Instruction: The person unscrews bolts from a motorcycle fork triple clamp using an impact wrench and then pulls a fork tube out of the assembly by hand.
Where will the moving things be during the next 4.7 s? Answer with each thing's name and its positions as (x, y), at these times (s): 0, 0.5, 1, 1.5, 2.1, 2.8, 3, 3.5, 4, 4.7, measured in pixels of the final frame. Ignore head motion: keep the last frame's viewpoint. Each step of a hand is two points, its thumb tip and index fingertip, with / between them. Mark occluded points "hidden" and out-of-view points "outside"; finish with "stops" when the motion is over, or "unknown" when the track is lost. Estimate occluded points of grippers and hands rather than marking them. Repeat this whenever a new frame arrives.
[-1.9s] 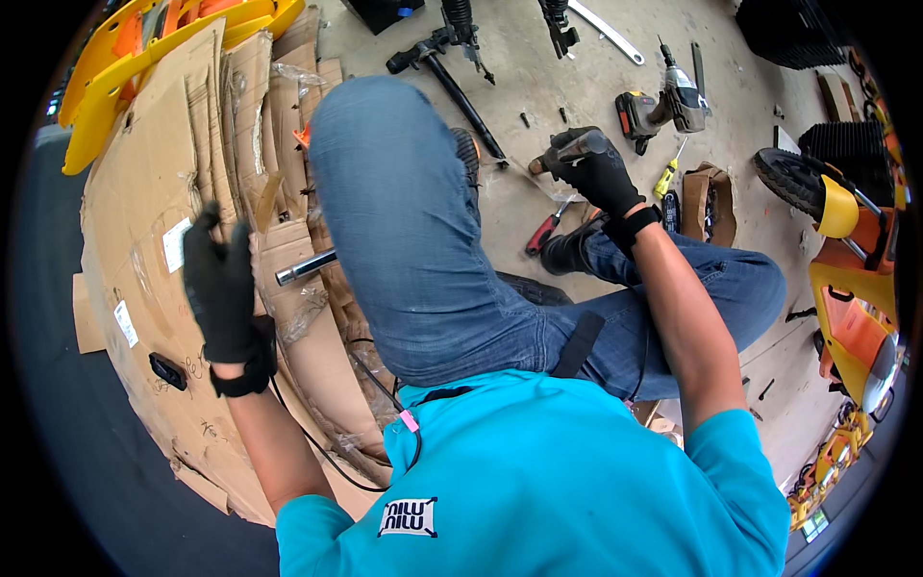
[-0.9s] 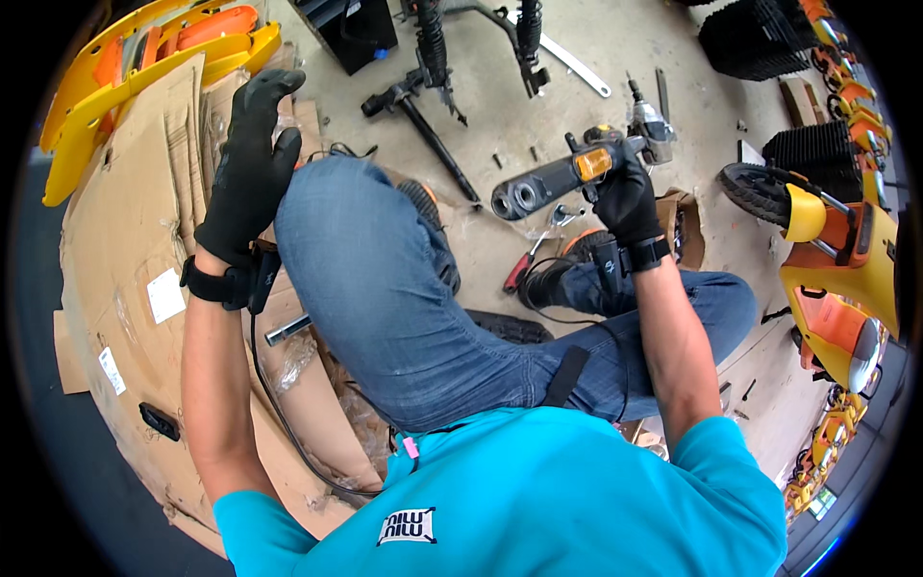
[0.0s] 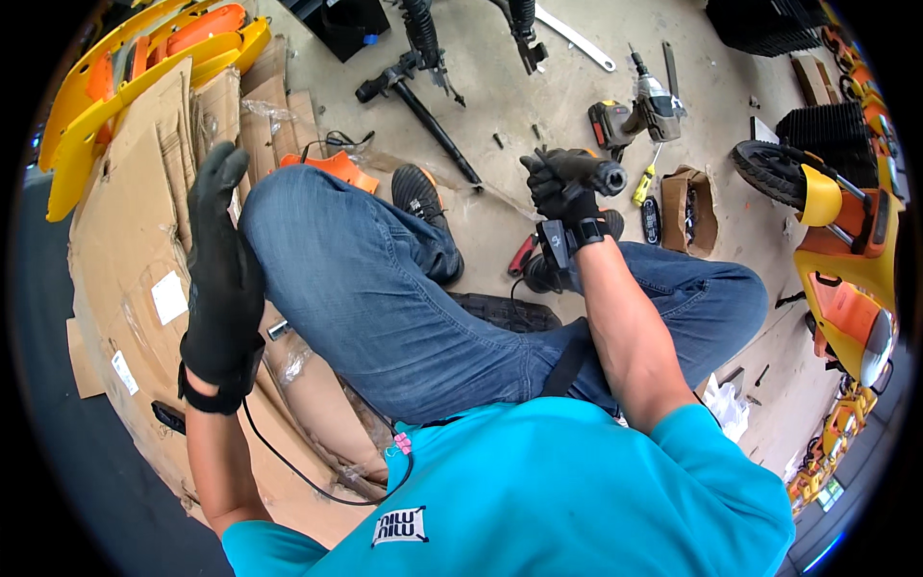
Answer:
black fork leg with chrome tube and amber reflector: (584, 169) (538, 222) (526, 224) (543, 224) (529, 209) (539, 212) (549, 218) (544, 214) (511, 214) (570, 91)
left hand: (240, 211)/(244, 148) (564, 237)/(530, 182) (548, 237)/(531, 193) (553, 232)/(547, 184) (542, 209)/(522, 178) (546, 228)/(530, 205) (558, 232)/(542, 211) (555, 229)/(535, 188) (488, 286)/(480, 254) (483, 146)/(459, 145)
right hand: (543, 160)/(535, 164) (512, 204)/(508, 205) (550, 211)/(540, 223) (521, 231)/(522, 208) (523, 220)/(518, 208) (520, 235)/(518, 204) (529, 216)/(520, 200) (539, 208)/(529, 196) (534, 169)/(525, 176) (568, 82)/(575, 72)

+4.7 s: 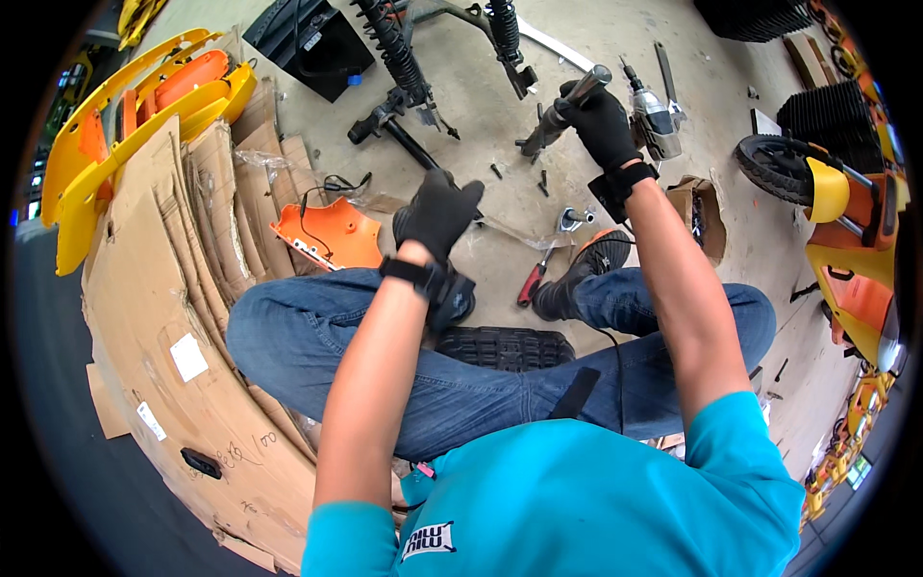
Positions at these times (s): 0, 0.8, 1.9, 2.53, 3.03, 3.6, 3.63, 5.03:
black fork leg with chrome tube and amber reflector: (560, 115) (561, 106) (587, 129) stops
black fork leg with chrome tube: hidden hidden hidden hidden hidden (358, 376) (358, 376) (377, 156)
black triple clamp with steering stem: (402, 137) (406, 152) (379, 132) (357, 111) stops
left hand: (475, 186)/(452, 186) (458, 190)/(442, 197) (357, 126)/(359, 132) (315, 66)/(310, 60) (282, 72)/(275, 70) (274, 334)/(256, 315) (296, 349)/(277, 329) (322, 153)/(324, 149)
right hand: (557, 106)/(563, 93) (585, 103)/(577, 83) (615, 119)/(613, 101) (621, 115)/(620, 97) (623, 112)/(622, 94) (630, 99)/(625, 86) (629, 98)/(625, 85) (596, 110)/(603, 91)

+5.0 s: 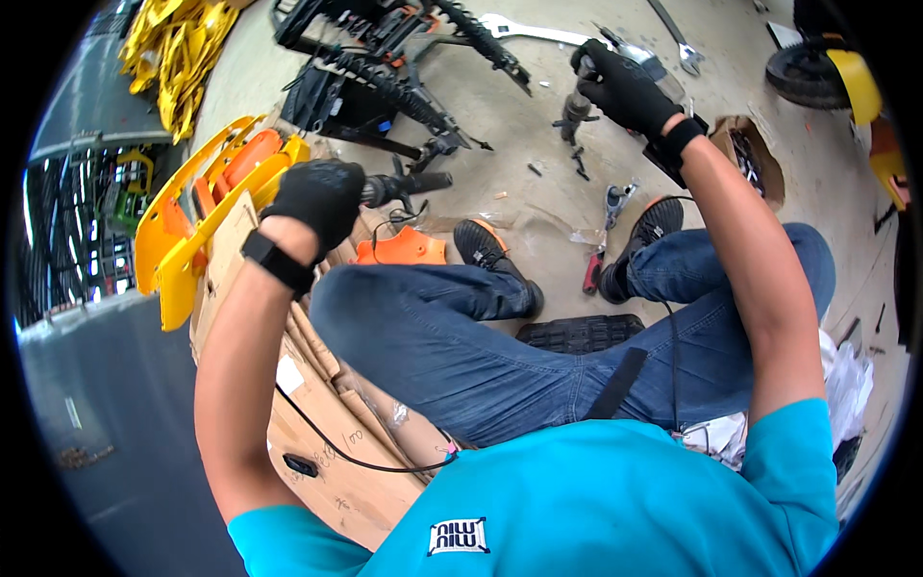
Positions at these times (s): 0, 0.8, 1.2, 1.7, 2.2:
black fork leg with chrome tube: (382, 188) (493, 171) (491, 187) (492, 183) (491, 179)
left hand: (352, 195)/(353, 191) (483, 151)/(488, 141) (508, 141)/(491, 149) (494, 151)/(494, 134) (490, 169)/(492, 139)
right hand: (585, 83)/(584, 62) (590, 84)/(592, 69) (610, 98)/(600, 80) (587, 95)/(573, 76) (581, 98)/(568, 74)

